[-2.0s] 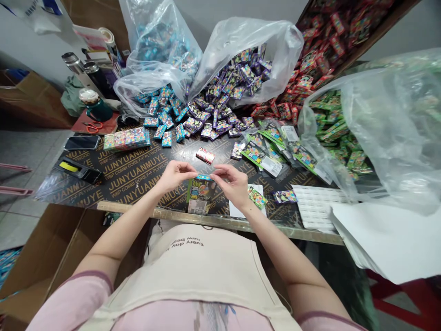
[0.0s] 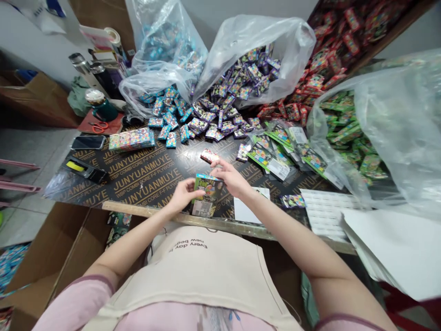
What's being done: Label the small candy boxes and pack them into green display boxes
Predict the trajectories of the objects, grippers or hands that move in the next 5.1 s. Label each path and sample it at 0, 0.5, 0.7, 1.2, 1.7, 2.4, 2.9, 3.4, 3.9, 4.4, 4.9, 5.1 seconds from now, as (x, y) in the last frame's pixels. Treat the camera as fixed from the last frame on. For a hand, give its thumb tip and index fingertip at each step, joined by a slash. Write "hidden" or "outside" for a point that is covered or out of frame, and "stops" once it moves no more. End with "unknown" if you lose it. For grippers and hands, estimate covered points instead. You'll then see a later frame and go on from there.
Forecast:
green printed candy pouch: (204, 197) (134, 135) stops
green printed candy pouch: (269, 162) (269, 162) (272, 157) (251, 144) (195, 192) (198, 188) (203, 184) (211, 179) (214, 196) (213, 199) (210, 199) (197, 187)
left hand: (208, 193)/(205, 185) (137, 140)/(140, 130) (140, 145)/(141, 134) (193, 162)/(185, 144) (206, 184)/(216, 177) (201, 173)/(203, 176) (199, 166)/(198, 176) (207, 183)/(208, 176) (204, 176)/(207, 179) (209, 180)/(208, 178) (208, 182)/(208, 184) (184, 169)/(183, 169)
right hand: (210, 173)/(213, 167) (229, 166)/(232, 159) (250, 163)/(262, 145) (251, 155)/(249, 150) (211, 170)/(213, 164) (211, 176)/(215, 156) (205, 196)/(203, 186) (218, 180)/(215, 173) (222, 174)/(219, 172) (221, 180)/(219, 179) (225, 184)/(219, 182) (209, 161)/(211, 142)

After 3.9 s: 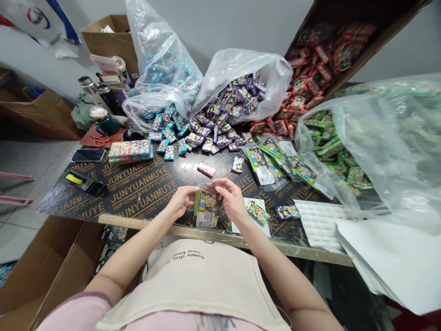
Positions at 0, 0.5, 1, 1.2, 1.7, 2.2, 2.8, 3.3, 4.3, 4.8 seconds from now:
green printed candy pouch: (207, 207) (206, 210) (204, 209) (192, 198) (168, 198) (167, 195) (177, 193) (171, 203) (165, 206) (164, 203)
blue candy box: (182, 147) (182, 147) (182, 147) (182, 147) (177, 146) (199, 183) (199, 190) hidden hidden hidden
purple candy box: (238, 165) (238, 165) (238, 165) (238, 165) (238, 165) (238, 165) (238, 165) (228, 172) (218, 158) (212, 198)
left hand: (199, 188)/(201, 190) (203, 191)/(202, 189) (202, 194)/(202, 196) (179, 181)/(179, 181) (173, 215)/(178, 192) (186, 204)/(191, 184) (190, 202)/(194, 178) (185, 212)/(192, 195) (186, 212)/(189, 197) (182, 214)/(188, 185)
right hand: (215, 185)/(213, 183) (214, 191)/(212, 190) (218, 195)/(212, 193) (202, 173)/(204, 156) (171, 163)/(165, 148) (203, 193)/(200, 177) (205, 193)/(204, 176) (231, 179)/(225, 166) (219, 163)/(218, 160) (217, 206)/(209, 182)

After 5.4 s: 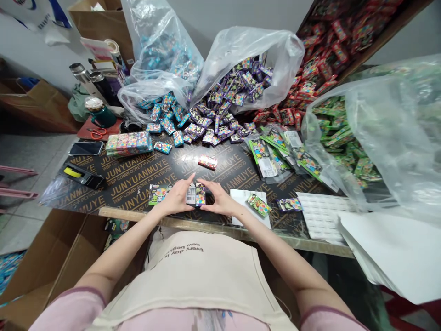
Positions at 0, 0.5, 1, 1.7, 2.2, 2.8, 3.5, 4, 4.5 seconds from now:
red candy box: (207, 162) (206, 163) (210, 183) (203, 188) hidden hidden hidden hidden hidden
green candy box: hidden hidden hidden hidden hidden hidden (259, 147) (198, 185) (207, 195)
green candy box: hidden hidden hidden hidden hidden hidden (245, 154) (235, 156) (235, 156)
left hand: (193, 206)/(193, 172) (193, 206)/(197, 177) (186, 201)/(186, 173) (197, 200)/(196, 170) (200, 200)/(202, 185) (199, 200)/(203, 186) (200, 201)/(203, 185) (206, 182)/(207, 169) (198, 186)/(202, 176)
right hand: (199, 208)/(198, 180) (209, 168)/(210, 154) (212, 192)/(213, 170) (204, 197)/(209, 173) (324, 142)/(344, 141) (323, 131)/(333, 127) (256, 148)/(259, 149) (205, 194)/(207, 172) (207, 209)/(203, 179)

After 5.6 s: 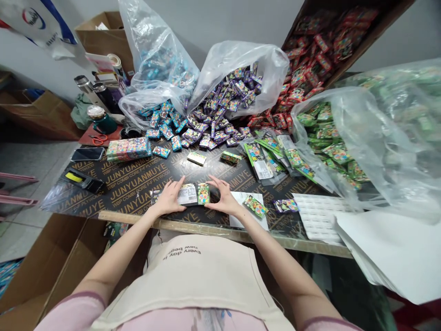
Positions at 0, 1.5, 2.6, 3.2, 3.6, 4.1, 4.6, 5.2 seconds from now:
green printed candy pouch: (176, 195) (202, 199) stops
left hand: (186, 209)/(188, 177) (202, 177)/(199, 176) (200, 181)/(205, 182) (199, 182)/(205, 183) (200, 183)/(205, 183) (199, 183)/(205, 183) (200, 183)/(206, 183) (199, 183)/(199, 183)
right hand: (205, 204)/(207, 176) (211, 176)/(213, 176) (242, 193)/(242, 192) (243, 196)/(243, 195) (245, 196)/(245, 197) (242, 199)/(241, 203) (242, 200)/(238, 201) (214, 179)/(219, 162)

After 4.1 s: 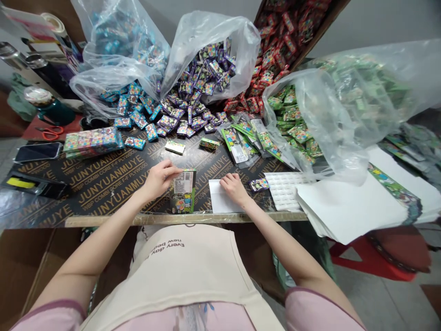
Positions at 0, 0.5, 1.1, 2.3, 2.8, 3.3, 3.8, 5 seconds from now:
green printed candy pouch: (183, 190) (182, 192) (179, 195) (173, 187) (145, 189) (175, 180) (179, 192) (176, 196)
left hand: (178, 173)/(184, 172) (179, 173)/(186, 173) (178, 173)/(178, 174) (162, 171)/(157, 171) (161, 199)/(171, 182) (172, 167)/(169, 161) (183, 175)/(182, 172) (180, 182)/(178, 183)
right hand: (222, 184)/(221, 187) (222, 184)/(219, 186) (192, 168)/(196, 149) (220, 148)/(216, 146) (236, 179)/(235, 179) (238, 174)/(239, 169) (189, 171)/(190, 161) (176, 180)/(184, 180)

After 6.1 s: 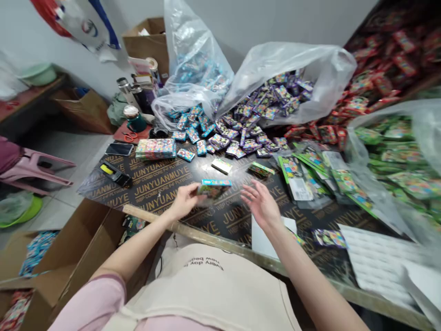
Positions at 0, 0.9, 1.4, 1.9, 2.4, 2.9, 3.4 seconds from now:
green printed candy pouch: (214, 188) (160, 147) (153, 145) stops
green printed candy pouch: (295, 178) (296, 173) (243, 169) (215, 217) (212, 209) (221, 203) (229, 210)
left hand: (203, 194)/(206, 188) (160, 153)/(169, 134) (230, 184)/(218, 159) (226, 222)/(233, 195) (217, 197)/(219, 200) (218, 191)/(220, 189) (225, 212)/(227, 206)
right hand: (252, 182)/(250, 182) (285, 184)/(302, 175) (253, 192)/(248, 182) (222, 211)/(227, 204) (228, 202)/(230, 183) (221, 216)/(221, 206) (233, 205)/(237, 195)

